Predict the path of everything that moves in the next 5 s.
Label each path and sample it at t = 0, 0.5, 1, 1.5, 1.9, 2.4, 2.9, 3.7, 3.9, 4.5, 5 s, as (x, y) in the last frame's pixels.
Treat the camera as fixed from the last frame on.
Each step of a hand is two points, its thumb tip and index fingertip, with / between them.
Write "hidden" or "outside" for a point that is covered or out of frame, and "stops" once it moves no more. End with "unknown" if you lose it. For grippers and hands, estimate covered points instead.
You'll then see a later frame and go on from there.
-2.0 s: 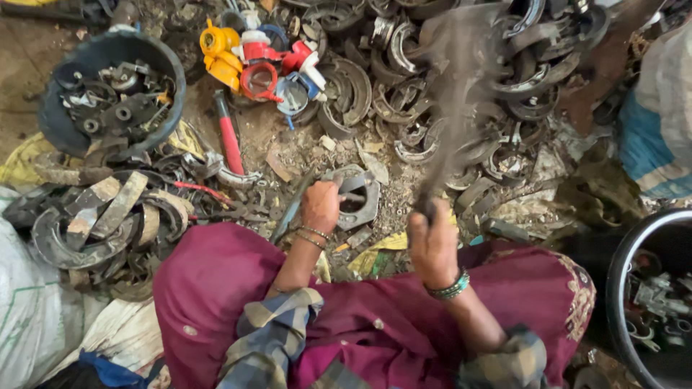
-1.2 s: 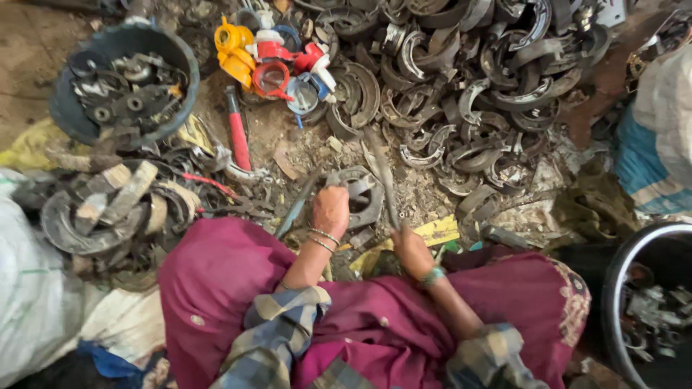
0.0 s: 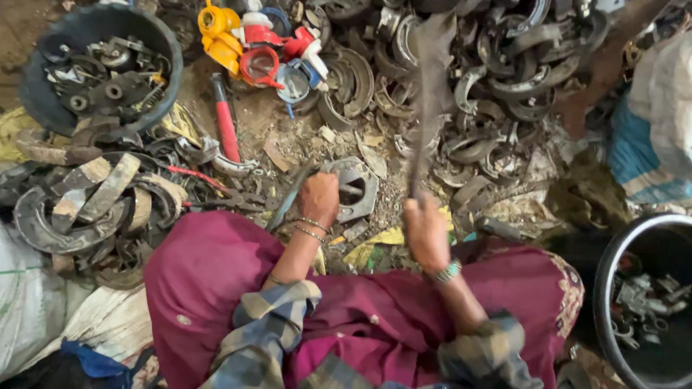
large curved metal cleaver: (427, 113) (409, 141) (387, 147) (369, 169) (408, 142) (439, 126) (554, 127) (378, 167) (456, 107) (381, 154) (388, 155)
curved metal brake shoe: (325, 172) (325, 173) (329, 173) (327, 170) (330, 169) (330, 169) (349, 185) (354, 190) stops
left hand: (335, 181)/(331, 189) (331, 182)/(330, 186) (335, 182)/(334, 186) (336, 174)/(334, 181) (337, 182)/(336, 186) (338, 182)/(337, 189) (337, 186)/(338, 192) (340, 189)/(341, 195) (342, 197)/(341, 201) (346, 197)/(345, 195) (359, 200)/(360, 194)
right hand: (415, 210)/(413, 212) (405, 218)/(404, 221) (395, 219)/(399, 224) (379, 220)/(384, 221) (395, 222)/(390, 209) (402, 215)/(405, 211) (435, 211)/(428, 203) (386, 217)/(393, 219) (423, 208)/(423, 211) (390, 222)/(397, 222) (393, 220)/(399, 215)

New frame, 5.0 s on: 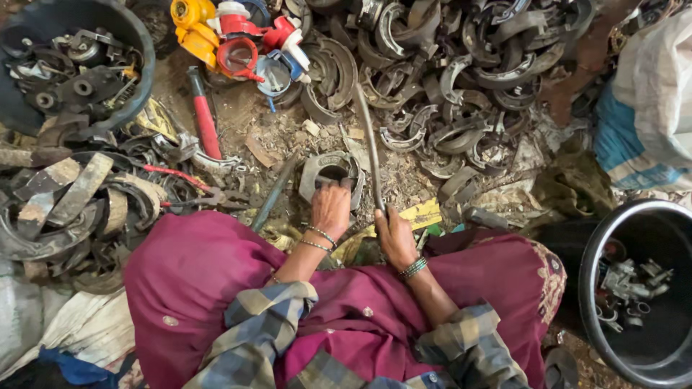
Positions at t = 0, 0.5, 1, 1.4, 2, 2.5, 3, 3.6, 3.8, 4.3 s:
large curved metal cleaver: (371, 148) (385, 136) (413, 138) (433, 122) (355, 151) (373, 152) (370, 156) (371, 162) (424, 132) (462, 159)
curved metal brake shoe: (339, 186) (340, 187) (341, 186) (340, 187) (341, 190) (343, 190) (320, 164) (315, 164) (321, 159) (323, 165)
left hand: (343, 194)/(344, 188) (344, 200)/(346, 201) (347, 204)/(348, 206) (349, 203)/(348, 206) (348, 201)/(348, 204) (346, 199)/(346, 196) (329, 175)/(315, 158) (314, 173)/(309, 156) (323, 171)/(318, 151) (325, 178)/(322, 163)
right hand: (378, 213)/(384, 208) (384, 204)/(390, 203) (391, 210)/(395, 207) (400, 204)/(401, 205) (374, 203)/(383, 203) (378, 204)/(388, 209) (369, 216)/(380, 217) (370, 218)/(379, 214) (390, 213)/(401, 204) (394, 219)/(400, 215)

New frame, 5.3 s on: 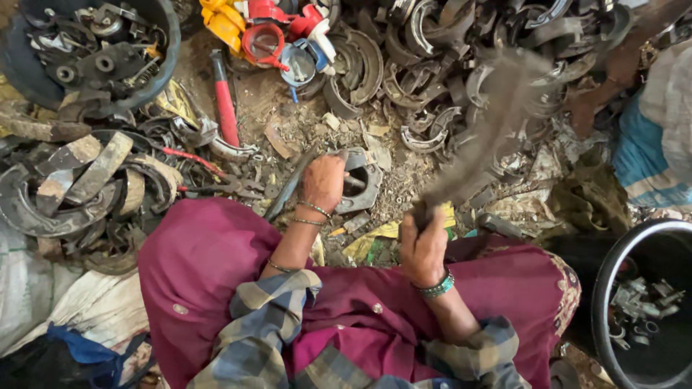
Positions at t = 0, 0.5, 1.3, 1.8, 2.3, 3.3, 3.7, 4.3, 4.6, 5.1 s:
large curved metal cleaver: (484, 135) (482, 118) (396, 151) (393, 144) (376, 155) (369, 150) (386, 148) (374, 151) (475, 176) (481, 177)
right hand: (410, 222)/(419, 214) (414, 222)/(427, 208) (388, 209)/(402, 203) (387, 209)/(399, 205) (381, 217)/(394, 204) (386, 217)/(396, 212) (390, 217)/(401, 209) (378, 214)/(388, 204) (404, 216)/(413, 211) (404, 216)/(411, 213)

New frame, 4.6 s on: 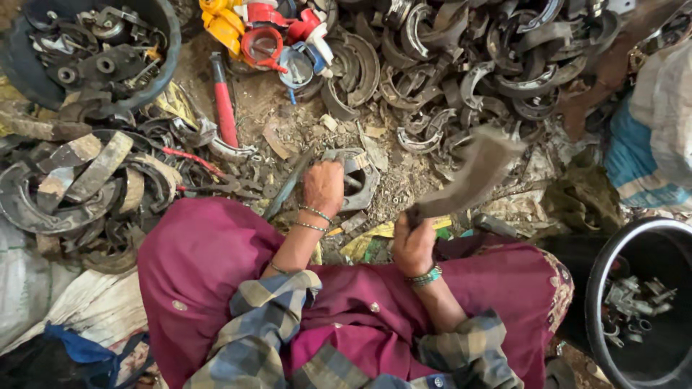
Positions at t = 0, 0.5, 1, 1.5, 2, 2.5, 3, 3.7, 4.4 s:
large curved metal cleaver: (470, 178) (476, 179) (478, 161) (482, 171) (492, 164) (429, 157) (419, 161) (380, 152) (460, 120)
right hand: (402, 218)/(410, 213) (401, 218)/(409, 214) (401, 222)/(410, 213) (400, 222)/(409, 214) (407, 218)/(414, 208) (389, 216)/(404, 210) (389, 213)/(402, 208) (379, 213)/(391, 206) (408, 212)/(413, 204)

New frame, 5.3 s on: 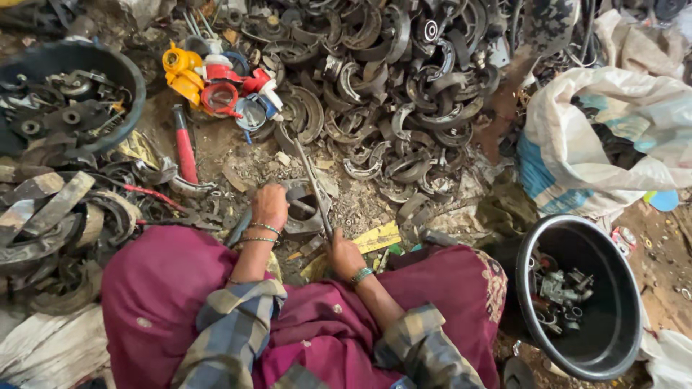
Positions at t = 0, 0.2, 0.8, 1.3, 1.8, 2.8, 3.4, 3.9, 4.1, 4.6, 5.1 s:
large curved metal cleaver: (314, 187) (315, 189) (320, 198) (318, 204) (314, 189) (323, 174) (312, 182) (329, 162) (356, 126) (329, 178) (324, 187)
curved metal brake shoe: (293, 193) (294, 193) (300, 194) (289, 208) (287, 198) (297, 191) (295, 194) (299, 194) (294, 190) (300, 199) (297, 195)
left hand: (285, 200)/(282, 199) (283, 199)/(283, 202) (287, 200)/(286, 204) (288, 216)/(277, 207) (287, 210)/(277, 201) (286, 202)/(282, 206) (287, 199)/(287, 204) (285, 200)/(285, 206) (285, 207)/(284, 209) (282, 200)/(283, 205) (284, 200)/(284, 204)
right hand: (327, 243)/(338, 233) (325, 244)/(336, 235) (336, 247)/(338, 244) (327, 253)/(336, 244) (323, 242)/(332, 233) (335, 234)/(340, 222) (334, 225)/(339, 221) (336, 227)/(346, 219) (352, 211)/(359, 211) (337, 237)/(346, 230) (336, 233)/(346, 227)

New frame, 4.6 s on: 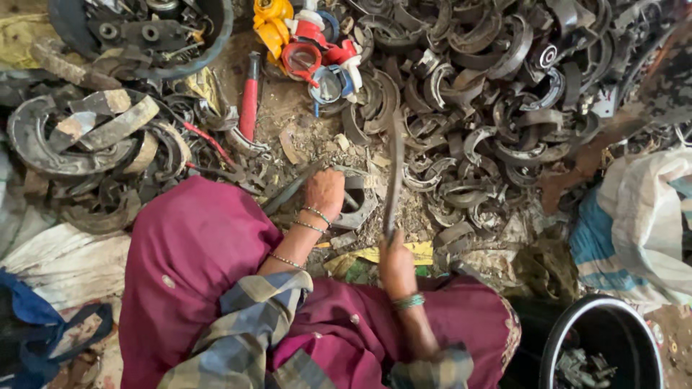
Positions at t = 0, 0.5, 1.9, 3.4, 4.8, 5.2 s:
large curved metal cleaver: (395, 173) (386, 179) (553, 202) (543, 191) (380, 200) (375, 199)
left hand: (337, 176)/(336, 181) (340, 176)/(338, 181) (337, 178)/(335, 183) (335, 179)/(333, 185) (376, 193)/(361, 171) (359, 166)/(354, 170)
right hand: (381, 235)/(392, 231) (381, 230)/(392, 227) (428, 233)/(435, 228) (429, 237)/(434, 235) (369, 253)/(379, 247) (365, 254)/(377, 253)

